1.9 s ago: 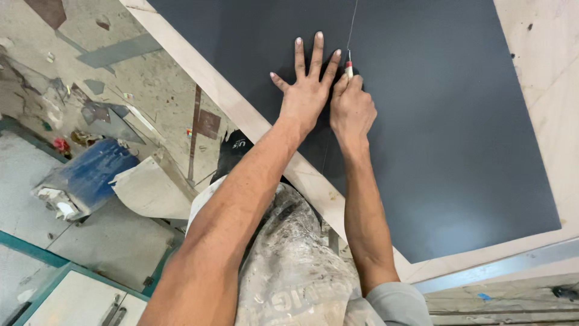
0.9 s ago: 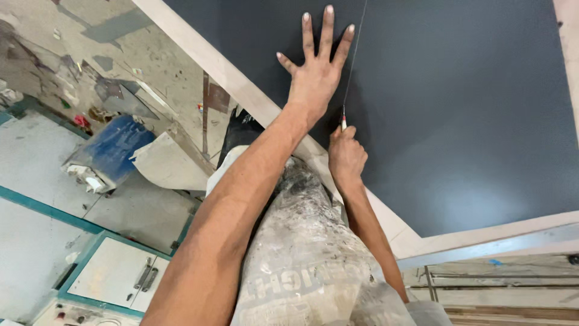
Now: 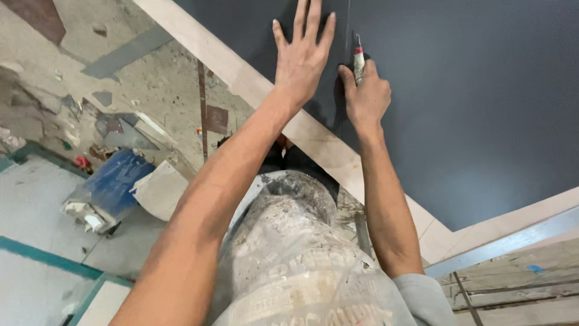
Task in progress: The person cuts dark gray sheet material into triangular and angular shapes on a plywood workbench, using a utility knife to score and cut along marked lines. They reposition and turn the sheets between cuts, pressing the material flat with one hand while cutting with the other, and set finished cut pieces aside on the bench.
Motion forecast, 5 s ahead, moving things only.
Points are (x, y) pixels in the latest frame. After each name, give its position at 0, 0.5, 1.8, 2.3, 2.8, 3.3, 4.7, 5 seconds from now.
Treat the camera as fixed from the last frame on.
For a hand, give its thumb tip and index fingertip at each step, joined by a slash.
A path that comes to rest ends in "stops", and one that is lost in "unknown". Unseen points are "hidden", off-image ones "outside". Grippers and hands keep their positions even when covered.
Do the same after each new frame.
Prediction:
utility knife with red and white handle: (359, 62) (367, 48) (352, 97) (363, 10) (351, 99) (360, 92) (348, 105) (347, 114)
left hand: (310, 49)/(332, 10) (327, 84)/(336, 17) (315, 84)/(339, 24) (315, 77)/(340, 20) (320, 87)/(338, 32) (316, 94)/(334, 28) (331, 102)/(339, 47) (320, 105)/(335, 59)
right hand: (343, 66)/(361, 74) (344, 56)/(365, 66) (345, 106)/(356, 114) (359, 16)/(367, 31) (344, 106)/(356, 113) (351, 98)/(359, 108) (341, 111)/(349, 119) (340, 125)/(349, 133)

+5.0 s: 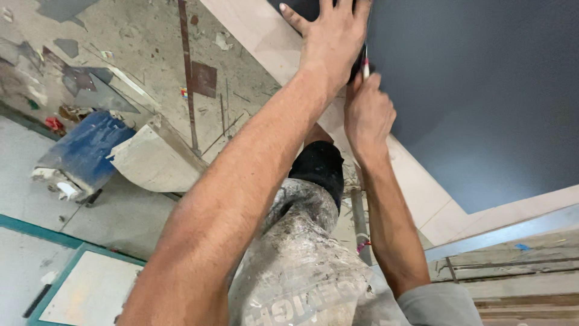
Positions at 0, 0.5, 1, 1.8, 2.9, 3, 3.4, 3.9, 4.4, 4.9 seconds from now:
utility knife with red and white handle: (366, 68) (364, 100) (365, 63) (368, 53) outside outside outside outside outside outside
large angular dark gray sheet: (479, 91) (479, 91) (479, 91) (479, 91) (479, 91) outside outside outside outside outside
left hand: (334, 53)/outside (322, 49)/outside (332, 57)/outside (336, 42)/outside (332, 34)/outside (329, 37)/outside (334, 36)/outside (350, 32)/outside (379, 14)/outside outside
right hand: (357, 82)/(366, 94) (358, 105)/(361, 115) (358, 72)/(367, 83) (360, 59)/(368, 70) outside outside outside outside outside outside

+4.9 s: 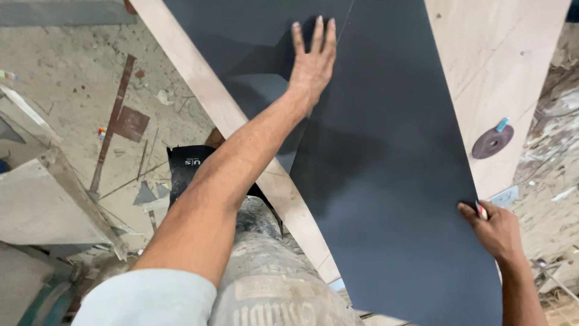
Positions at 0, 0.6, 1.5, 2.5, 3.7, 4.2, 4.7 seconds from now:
utility knife with red and white handle: (482, 211) (476, 280) (313, 124) (328, 194) (309, 184) (320, 178) (309, 187)
large angular dark gray sheet: (398, 154) (385, 177) (382, 152) stops
triangular dark gray sheet piece: (249, 45) (249, 45) (271, 40) (286, 124) (269, 100) (279, 117) (277, 133)
left hand: (311, 77)/(334, 32) (316, 67)/(338, 28) (249, 49)/(203, 40) (204, 28)/(196, 22) outside (231, 121)/(230, 114) (258, 132)/(253, 126)
right hand: (461, 206)/(472, 206) (449, 273)/(462, 278) (310, 114)/(315, 111) (322, 185)/(320, 188) (300, 171)/(304, 169) (308, 169)/(311, 168) (299, 178)/(297, 177)

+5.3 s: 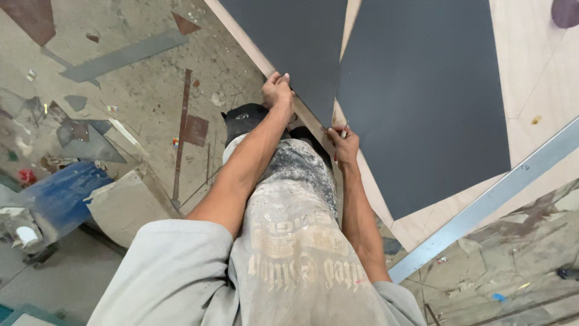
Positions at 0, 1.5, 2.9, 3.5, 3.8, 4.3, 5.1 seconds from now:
utility knife with red and white handle: (344, 133) (350, 143) outside outside outside outside outside
triangular dark gray sheet piece: (294, 36) outside outside stops
left hand: (288, 64)/(286, 61) outside outside outside outside outside outside
right hand: (327, 123)/(328, 123) (337, 133)/(341, 127) outside outside outside outside outside

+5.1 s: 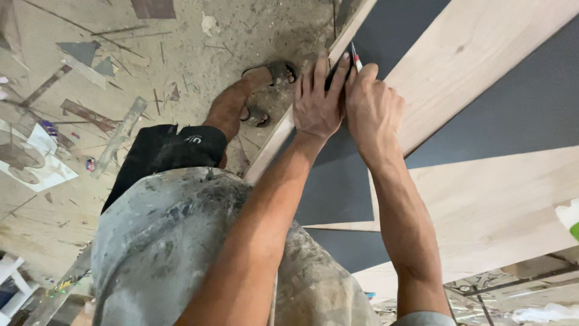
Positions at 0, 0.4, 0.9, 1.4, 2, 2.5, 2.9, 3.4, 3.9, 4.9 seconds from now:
utility knife with red and white handle: (357, 62) (359, 124) (413, 68) (411, 57) (391, 63) (430, 103) (374, 219) (264, 305) outside outside
long dark gray sheet strip: (395, 27) (395, 27) (395, 27) (409, 3) outside outside (525, 76) (351, 271) outside outside
left hand: (345, 84)/(344, 55) (335, 81)/(340, 53) (338, 81)/(343, 51) (343, 84)/(348, 53) (342, 85)/(347, 53) (333, 72)/(338, 45) (338, 64)/(341, 35) (304, 212)/(337, 258) (285, 265)/(305, 302) outside
right hand: (351, 73)/(365, 88) (353, 125)/(365, 138) (394, 68)/(400, 66) (388, 45)/(422, 37) (365, 59)/(407, 51) (418, 85)/(417, 83) (360, 203)/(361, 191) (259, 294)/(266, 285) outside outside

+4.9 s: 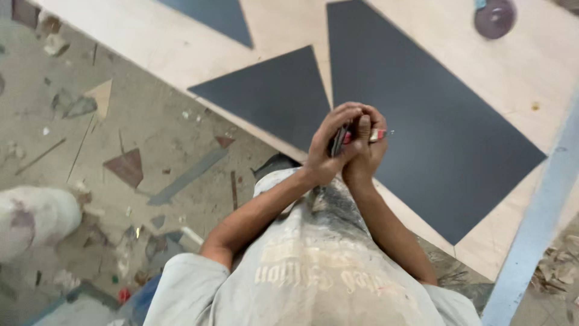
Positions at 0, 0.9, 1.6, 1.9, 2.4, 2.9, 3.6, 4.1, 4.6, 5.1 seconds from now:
utility knife with red and white handle: (373, 135) (374, 170) (382, 195) (390, 186) (303, 76) (278, 46) (378, 255) (325, 162) (388, 184) (378, 185)
triangular dark gray sheet piece: (271, 100) (302, 106) (319, 130) (330, 105) (248, 12) outside (373, 138) (408, 145) (407, 144) (393, 125)
left hand: (353, 144)/(347, 110) (250, 134)/(237, 105) (252, 122)/(251, 92) (242, 99)/(238, 60) outside (226, 127)/(221, 115) (235, 130)/(233, 137) (293, 126)/(292, 107) (310, 138)/(320, 113) (334, 42)/(349, 29)
right hand: (363, 121)/(357, 114) (358, 168)/(382, 163) (362, 195)/(374, 197) (373, 185)/(380, 181) (291, 79)/(299, 80) (275, 43)/(282, 41) (365, 245)/(372, 245) (323, 159)/(325, 157) (388, 184)/(403, 175) (376, 188)/(386, 178)

